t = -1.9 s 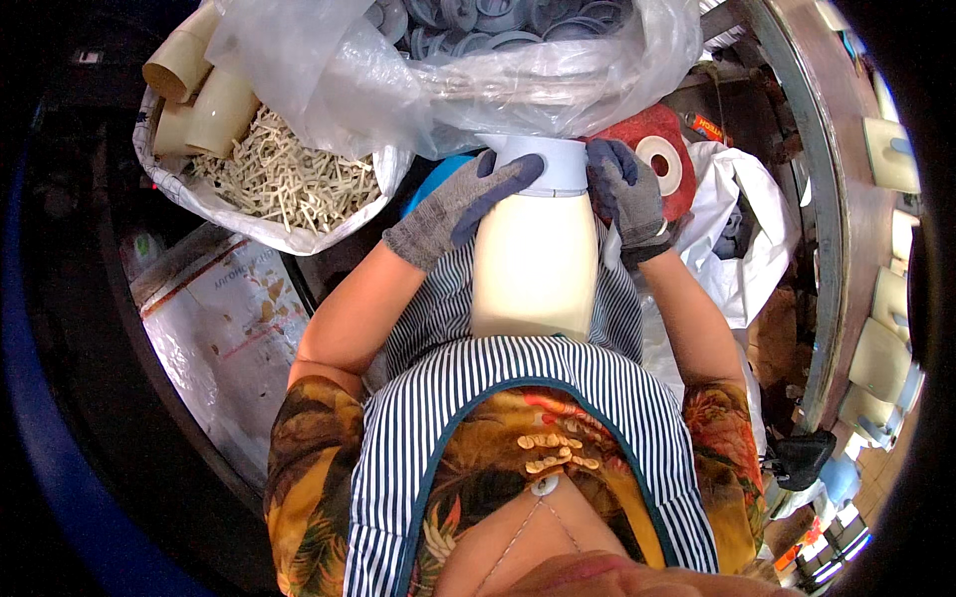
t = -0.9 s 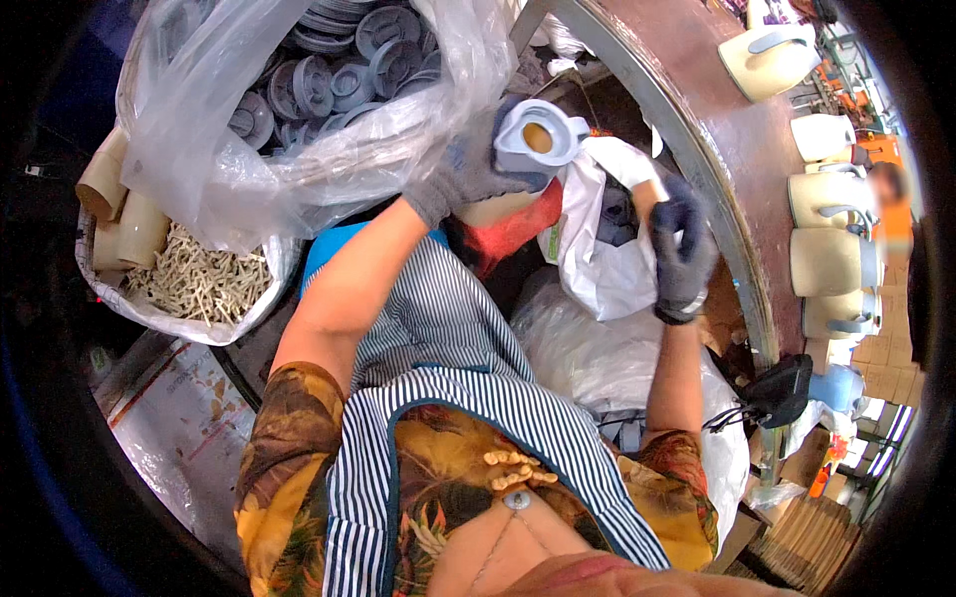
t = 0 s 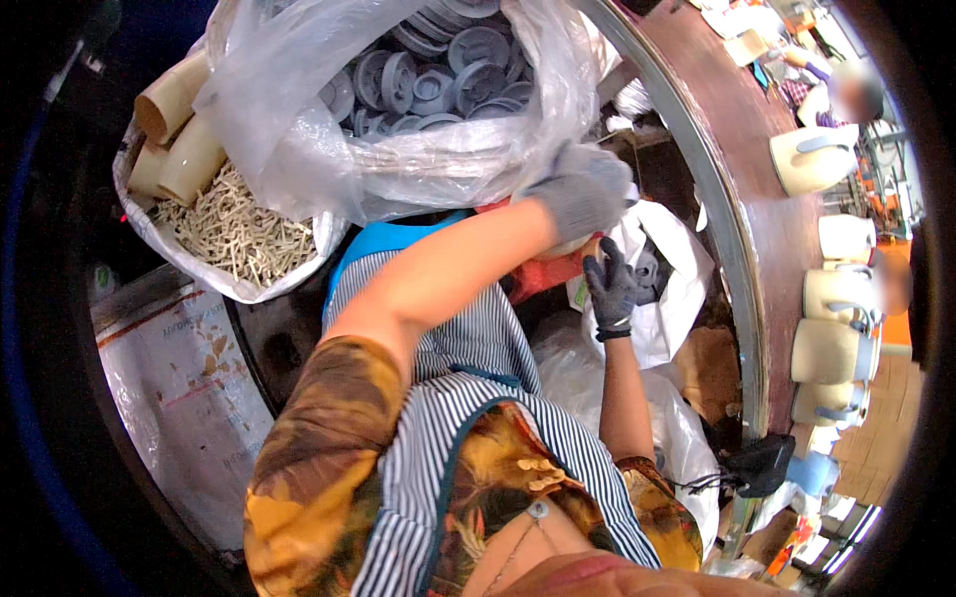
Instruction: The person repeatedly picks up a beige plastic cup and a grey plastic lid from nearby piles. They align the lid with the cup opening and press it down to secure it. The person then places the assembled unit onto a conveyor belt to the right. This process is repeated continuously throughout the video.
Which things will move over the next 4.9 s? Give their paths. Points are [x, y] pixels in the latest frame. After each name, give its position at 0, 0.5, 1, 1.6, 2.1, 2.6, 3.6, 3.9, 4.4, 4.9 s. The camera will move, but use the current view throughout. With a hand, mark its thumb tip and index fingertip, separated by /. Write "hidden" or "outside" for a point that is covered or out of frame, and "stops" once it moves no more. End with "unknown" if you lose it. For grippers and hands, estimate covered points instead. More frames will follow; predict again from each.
beige plastic jug body: [535, 187] [354, 235] [346, 233] [364, 299] [375, 287] [419, 375] hidden hidden hidden hidden
grey jug top with handle: [615, 182] [265, 271] [257, 287] [255, 327] [272, 323] [400, 348] hidden hidden hidden hidden
round grey jug base: hidden [505, 95] [470, 68] [471, 273] [479, 269] hidden hidden hidden hidden hidden
beige plastic jug body: hidden hidden hidden hidden hidden [117, 421] [117, 421] [128, 417] [255, 386] [397, 271]
cream disc with center hole: [643, 237] [571, 245] stops
left hand: [622, 206]/[611, 180] [276, 278]/[257, 239] [230, 264]/[245, 247] [231, 264]/[264, 268] [265, 240]/[303, 242] [407, 379]/[383, 283] [193, 356]/[193, 350] [196, 318]/[199, 308] [277, 370]/[271, 343] [429, 306]/[415, 258]
right hand: [590, 261]/[608, 243] [504, 103]/[515, 85] [476, 69]/[497, 45] [458, 285]/[451, 224] [475, 268]/[475, 214] [531, 285]/[524, 231] [566, 195]/[570, 157] [379, 318]/[348, 284] [360, 376]/[355, 239] [396, 344]/[440, 255]

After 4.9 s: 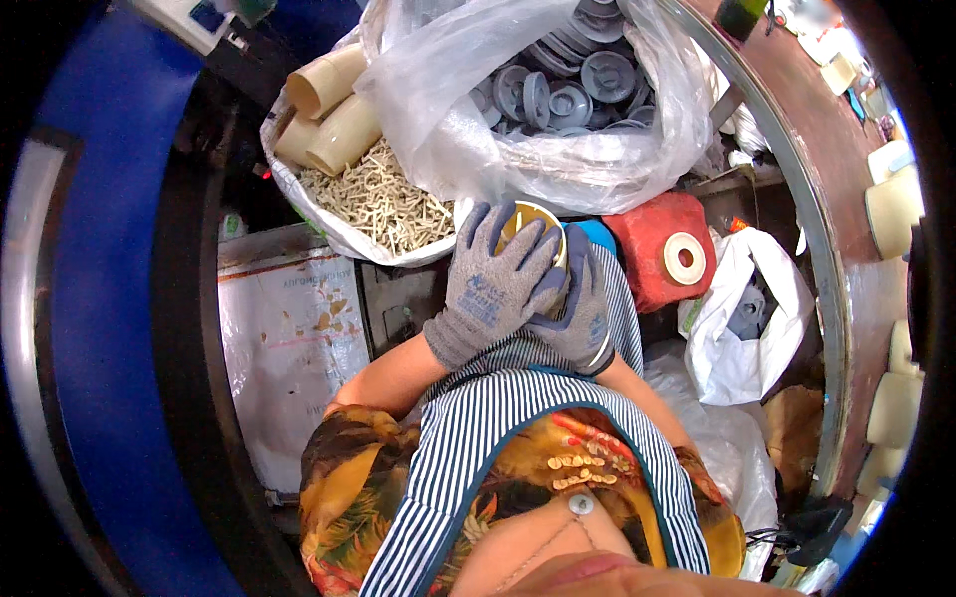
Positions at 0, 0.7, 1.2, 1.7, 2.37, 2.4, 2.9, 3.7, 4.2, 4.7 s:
beige plastic jug body: [530, 246] [557, 304] [566, 337] [581, 342] [608, 335] [607, 336] [610, 323] [532, 304] [542, 306] [541, 306]
grey jug top with handle: hidden hidden hidden [686, 444] [679, 425] [677, 417] [671, 421] [576, 215] stops
left hand: [555, 279]/[549, 233] [439, 192]/[458, 177] [465, 215]/[520, 218] [484, 208]/[533, 213] [470, 204]/[512, 206] [470, 204]/[511, 207] [477, 206]/[515, 206] [536, 264]/[543, 226] [544, 247]/[552, 230] [546, 251]/[550, 226]
right hand: [517, 318]/[569, 239] [521, 353]/[546, 218] [643, 498]/[651, 499] [678, 483]/[672, 484] [670, 452]/[686, 439] [669, 449]/[685, 433] [657, 442]/[680, 432] [623, 217]/[609, 227] [620, 220]/[609, 221] [618, 228]/[609, 227]

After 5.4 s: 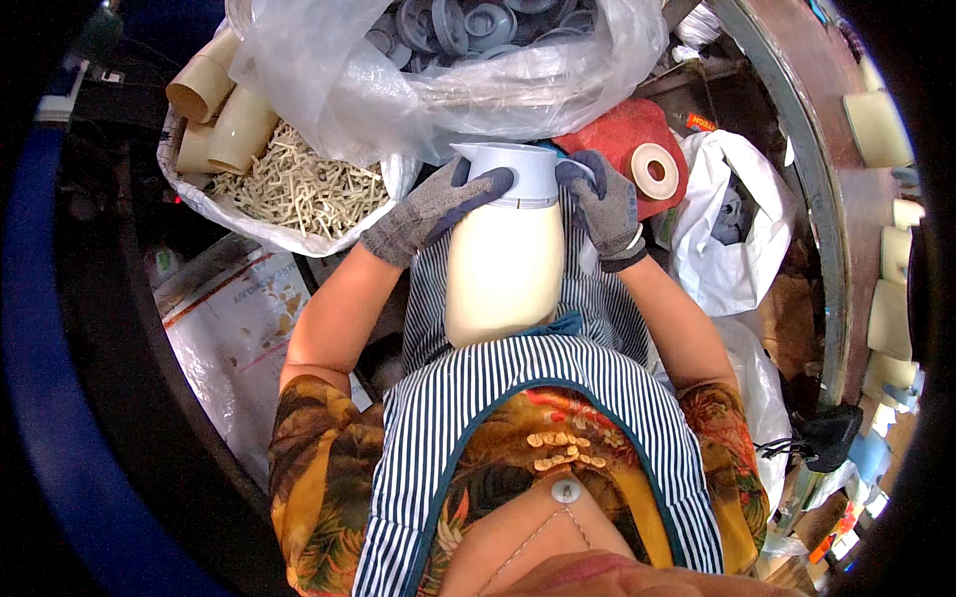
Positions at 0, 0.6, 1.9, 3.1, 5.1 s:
beige plastic jug body: [505, 272] [494, 270] [633, 119] [368, 167] hidden
grey jug top with handle: [511, 173] [477, 175] [711, 125] [296, 251] hidden
left hand: [515, 178]/[506, 154] [464, 187]/[461, 165] [745, 132]/[721, 97] [282, 229]/[275, 212] [491, 237]/[498, 196]
right hand: [562, 173]/[568, 162] [618, 161]/[638, 136] [731, 190]/[742, 179] [484, 60]/[469, 27] [756, 328]/[754, 308]

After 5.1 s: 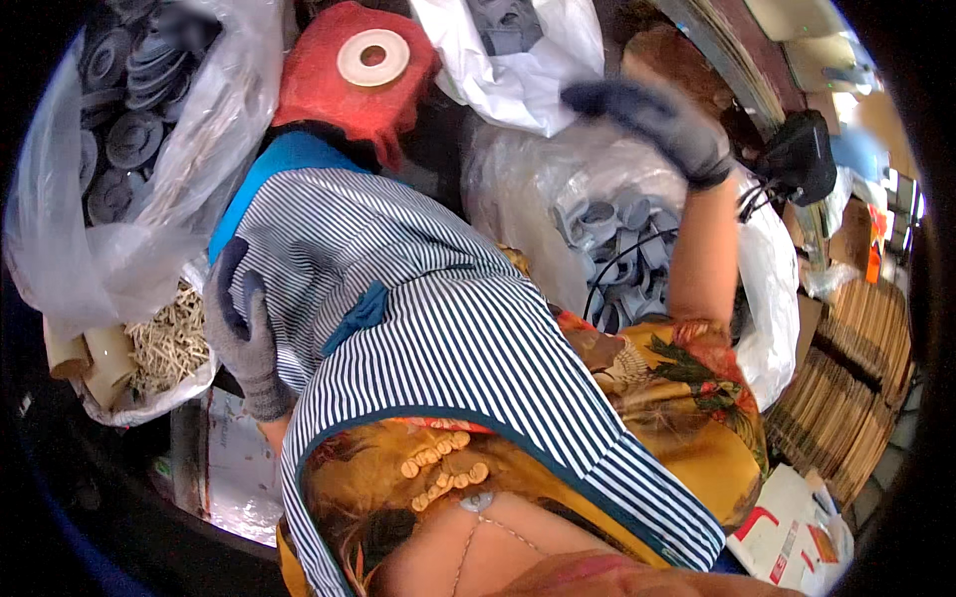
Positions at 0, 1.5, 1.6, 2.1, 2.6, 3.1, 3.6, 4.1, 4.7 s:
beige plastic jug body: hidden hidden hidden hidden hidden [245, 442] [171, 457] [242, 321] [262, 303]
grey jug top with handle: hidden [331, 113] outside [397, 15] [379, 28] [364, 34] [270, 87] stops
left hand: [254, 271]/[232, 236] [231, 216]/[243, 184] [206, 260]/[203, 231] [257, 451]/[254, 447] [268, 459]/[276, 471] [229, 467]/[262, 494] [219, 442]/[168, 486] [254, 358]/[211, 322] [306, 357]/[274, 322]
right hand: [619, 115]/[600, 96] [413, 112]/[411, 70] [469, 49]/[468, 14] [423, 23]/[425, 17] [406, 16]/outside [383, 36]/[380, 12] [261, 261]/[191, 205] [302, 324]/[204, 249] [339, 314]/[228, 251]

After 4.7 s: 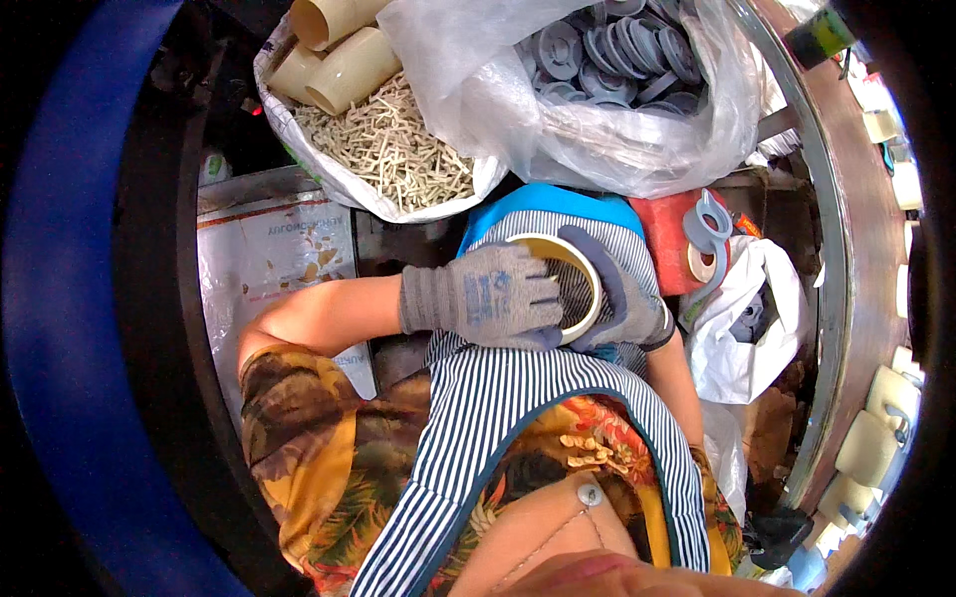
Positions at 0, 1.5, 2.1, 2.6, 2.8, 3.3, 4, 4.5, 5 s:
beige plastic jug body: [556, 288] [565, 287] [565, 290] [560, 293] [562, 297] [692, 236] [710, 231] [714, 224] [484, 189]
grey jug top with handle: [710, 225] [624, 201] [606, 200] [595, 205] [596, 212] [740, 156] [755, 226] [704, 172] [395, 200]
cream disc with center hole: [699, 261] [699, 261] [699, 261] [699, 261] [699, 261] [733, 289] [796, 216] [747, 238] [713, 253]
left hand: [532, 347]/[557, 311] [582, 200]/[596, 191] [576, 197]/[588, 183] [587, 219]/[589, 198] [582, 215]/[579, 203] [715, 200]/[702, 124] [726, 232]/[738, 167] [689, 196]/[694, 151] [393, 200]/[379, 177]
right hand: [578, 355]/[578, 235] [681, 202]/[663, 218] [658, 204]/[643, 208] [638, 221]/[636, 207] [658, 232]/[660, 211] [741, 282]/[749, 277] [796, 237]/[809, 216] [706, 270]/[724, 253] [658, 74]/[682, 83]

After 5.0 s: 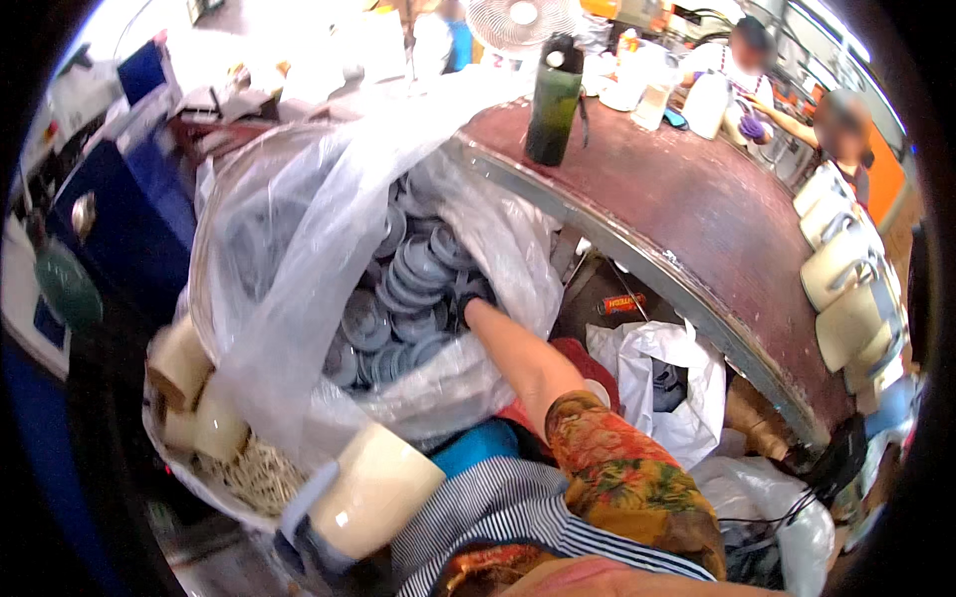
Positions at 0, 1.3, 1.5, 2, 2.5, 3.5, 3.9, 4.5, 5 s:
beige plastic jug body: [373, 490] [462, 529] [470, 536] [494, 537] [498, 551] [728, 403] [793, 250] hidden hidden
grey jug top with handle: [311, 534] [371, 568] [371, 561] [380, 551] [381, 558] [799, 354] [831, 204] hidden hidden
round grey jug base: hidden [548, 477] [561, 502] [593, 505] [593, 525] hidden hidden hidden hidden
left hand: [310, 530]/[292, 514] [329, 537]/[351, 522] [334, 522]/[361, 510] [345, 501]/[375, 494] [359, 504]/[386, 498] [450, 442]/[441, 421] [450, 440]/[444, 423] [442, 442]/[435, 424] [450, 442]/[445, 424]
right hand: [468, 272]/[492, 261] [556, 473]/[549, 443] [560, 507]/[554, 478] [582, 513]/[589, 486] [581, 533]/[590, 509] [807, 429]/[799, 412] [829, 274]/[842, 270] [704, 555]/[708, 557] [685, 518]/[688, 519]

